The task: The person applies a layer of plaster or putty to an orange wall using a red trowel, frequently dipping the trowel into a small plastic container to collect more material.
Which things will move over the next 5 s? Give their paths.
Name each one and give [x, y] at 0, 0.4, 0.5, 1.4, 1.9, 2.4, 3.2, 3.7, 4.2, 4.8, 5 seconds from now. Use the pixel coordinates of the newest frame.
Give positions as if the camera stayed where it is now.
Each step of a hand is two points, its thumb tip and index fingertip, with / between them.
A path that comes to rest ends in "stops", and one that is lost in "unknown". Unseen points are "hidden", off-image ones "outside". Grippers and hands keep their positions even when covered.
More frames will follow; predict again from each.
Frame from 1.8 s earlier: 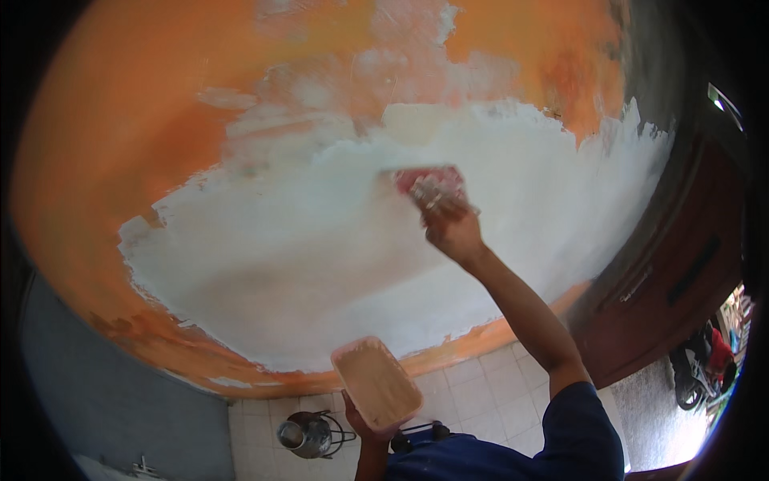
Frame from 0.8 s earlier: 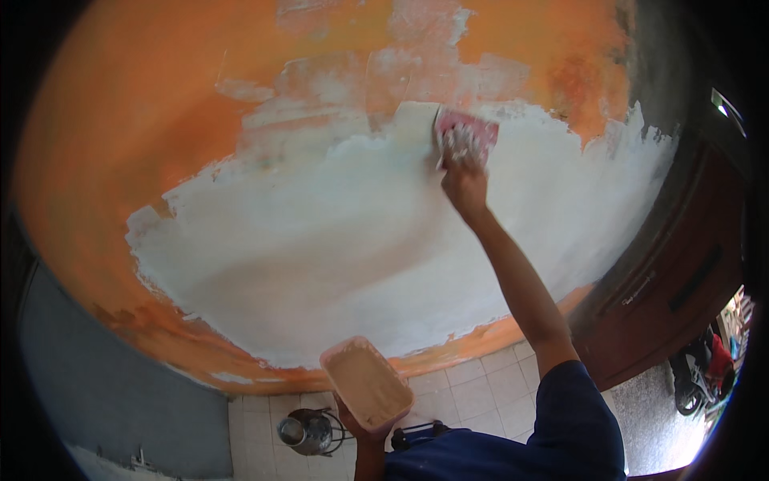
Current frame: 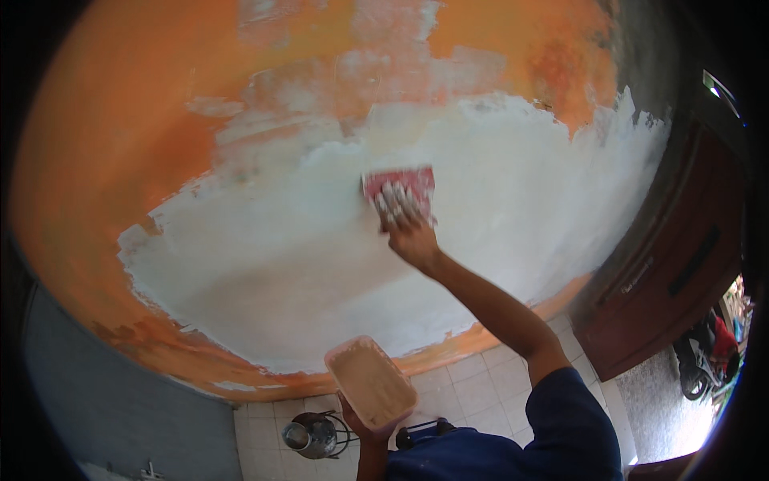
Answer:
red plastic trowel: [400, 191] [400, 126] [386, 156] [388, 198] [399, 152] [436, 153] [468, 118] [481, 206] [435, 376] [420, 379] [418, 380]
pink plastic putty container: [371, 384] [371, 384] [367, 386] [360, 388] [360, 394] [359, 393] [373, 381] [388, 374] [402, 389] [413, 398] [415, 400]
left hand: [345, 393]/[367, 368] [369, 395]/[366, 370] [370, 398]/[361, 371] [331, 402]/[355, 376] [377, 414]/[353, 383] [341, 407]/[351, 381] [377, 395]/[366, 370] [354, 385]/[377, 362] [364, 392]/[381, 372] [372, 402]/[392, 383] [375, 403]/[394, 384]
right hand: [384, 225]/[381, 197] [383, 163]/[378, 131] [368, 193]/[364, 163] [372, 228]/[366, 202] [384, 184]/[375, 156] [416, 197]/[410, 165] [455, 147]/[448, 120] [487, 222]/[477, 204] [444, 364]/[440, 356] [427, 369]/[429, 357] [423, 375]/[424, 360]

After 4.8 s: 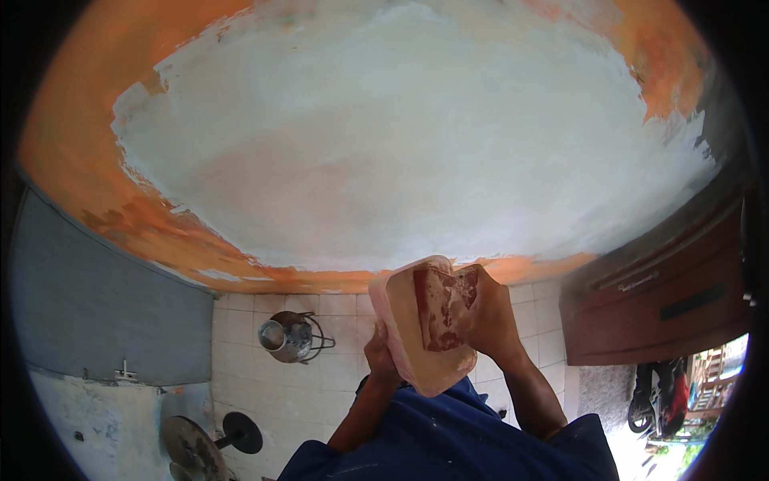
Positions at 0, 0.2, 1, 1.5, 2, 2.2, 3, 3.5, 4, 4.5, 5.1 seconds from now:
red plastic trowel: [445, 308] [440, 308] [429, 303] [454, 291] [485, 197] [493, 132] [438, 59] [420, 23] [453, 16] [406, 60] [409, 27]
pink plastic putty container: [423, 326] [424, 329] [428, 324] [415, 302] [435, 260] [430, 252] [365, 264] [348, 276] [342, 279] [348, 271] [342, 279]
left hand: [377, 322]/[402, 303] [380, 324]/[404, 304] [381, 314]/[402, 299] [369, 297]/[398, 282] [396, 253]/[434, 236] [390, 249]/[426, 230] [323, 275]/[359, 246] [311, 284]/[344, 256] [305, 288]/[335, 261] [315, 283]/[345, 257] [315, 286]/[339, 263]
right hand: [455, 297]/[460, 284] [448, 303]/[451, 286] [436, 296]/[435, 282] [464, 283]/[464, 266] [507, 201]/[496, 195] [509, 143]/[501, 137] [401, 86]/[407, 51] [375, 50]/[391, 16] [434, 37]/outside [373, 81]/[379, 55] [362, 56]/[382, 21]

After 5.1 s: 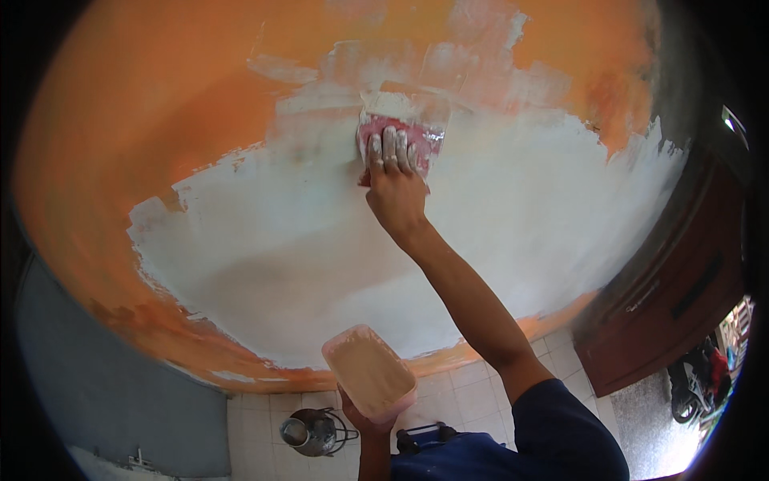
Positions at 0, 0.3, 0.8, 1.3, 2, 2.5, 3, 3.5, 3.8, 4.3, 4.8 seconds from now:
red plastic trowel: [398, 146] [386, 193] [384, 196] [386, 167] [415, 170] [427, 129] [384, 236] [427, 204] [448, 147] [424, 199] [459, 111]
pink plastic putty container: [370, 374] [368, 377] [371, 380] [367, 384] [357, 393] [354, 393] [362, 389] [366, 383] [370, 386] [369, 385] [371, 395]
left hand: [348, 383]/[366, 360] [346, 389]/[363, 365] [343, 396]/[364, 368] [340, 394]/[361, 366] [335, 404]/[352, 381] [333, 404]/[352, 379] [339, 400]/[356, 376] [346, 395]/[363, 372] [347, 398]/[366, 372] [349, 400]/[363, 378] [346, 413]/[361, 387]
right hand: [362, 178]/[374, 143] [373, 217]/[369, 185] [360, 227]/[362, 193] [355, 201]/[361, 165] [393, 198]/[393, 166] [416, 163]/[407, 126] [369, 257]/[365, 222] [408, 233]/[405, 201] [435, 180]/[432, 138] [395, 224]/[404, 193] [438, 145]/[435, 108]

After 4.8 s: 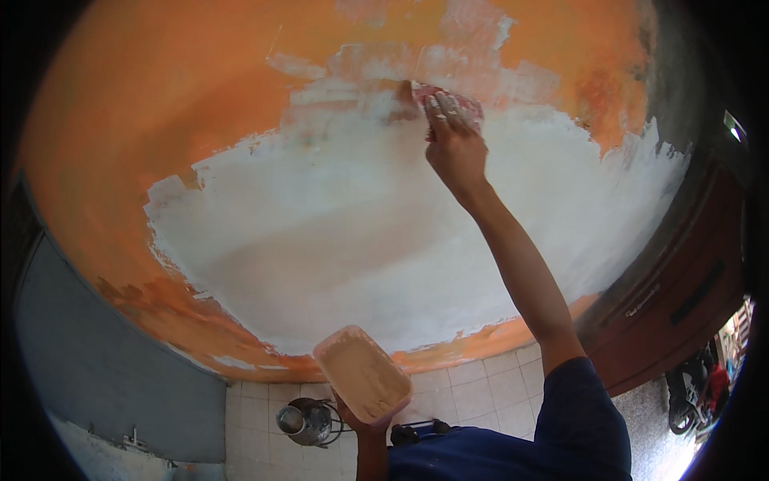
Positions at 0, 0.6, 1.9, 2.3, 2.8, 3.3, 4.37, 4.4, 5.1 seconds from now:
red plastic trowel: [447, 108] [430, 135] [419, 114] [409, 184] [403, 130] [393, 218] [399, 124] [400, 125] [386, 188]
left hand: [337, 390]/[354, 365] [337, 388]/[356, 365] [333, 393]/[346, 366] [330, 394]/[345, 369] [335, 384]/[352, 360] [355, 384]/[354, 361] [332, 387]/[344, 361] [335, 386]/[343, 361] [358, 396]/[344, 367]
right hand: [429, 138]/[425, 105] [411, 167]/[410, 133] [398, 139]/[399, 109] [396, 206]/[394, 175] [373, 160]/[383, 127] [377, 237]/[376, 209] [383, 154]/[380, 120] [379, 153]/[378, 120] [387, 208]/[372, 174]

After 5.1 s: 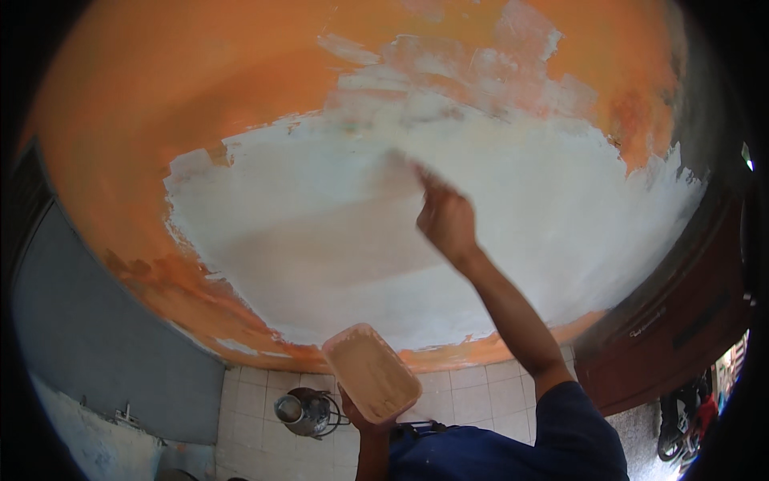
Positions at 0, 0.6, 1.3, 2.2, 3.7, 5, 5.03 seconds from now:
red plastic trowel: [430, 183] [404, 204] [382, 127] [377, 138] [383, 207] [373, 208] [367, 210]
pink plastic putty container: [371, 373] [370, 372] [364, 361] [340, 375] [347, 371] stops
left hand: [381, 392]/[365, 361] [368, 390]/[360, 365] [395, 384]/[354, 356] [343, 395]/[327, 372] [369, 392]/[329, 366] [319, 385]/[340, 361] [317, 385]/[339, 361]
right hand: [429, 203]/[418, 167] [381, 224]/[384, 192] [355, 162]/[358, 122] [356, 164]/[351, 132] [368, 221]/[361, 195] [357, 221]/[350, 194] [356, 224]/[347, 195]

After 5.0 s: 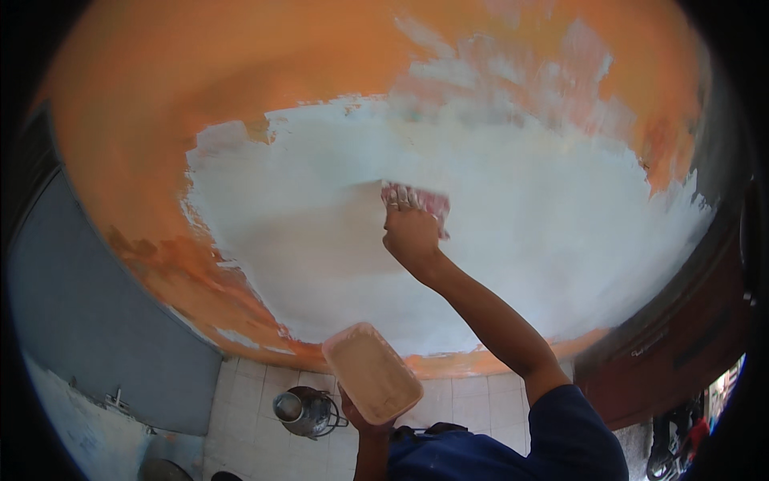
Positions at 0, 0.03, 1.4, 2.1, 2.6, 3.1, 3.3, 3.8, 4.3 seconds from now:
red plastic trowel: [416, 206] [410, 207] [455, 142] [428, 127] [416, 166] [456, 132] [436, 137] [431, 119] [396, 194]
left hand: [339, 388]/[362, 364] [337, 388]/[361, 364] [346, 397]/[357, 369] [349, 389]/[363, 364] [341, 389]/[353, 364] [364, 398]/[359, 368] [387, 403]/[364, 366] [381, 401]/[354, 370] [378, 396]/[359, 368]
right hand: [397, 218]/[393, 189] [397, 220]/[390, 190] [430, 162]/[433, 130] [406, 154]/[409, 115] [391, 191]/[392, 158] [427, 150]/[428, 113] [409, 155]/[411, 122] [406, 151]/[405, 113] [378, 217]/[375, 188]

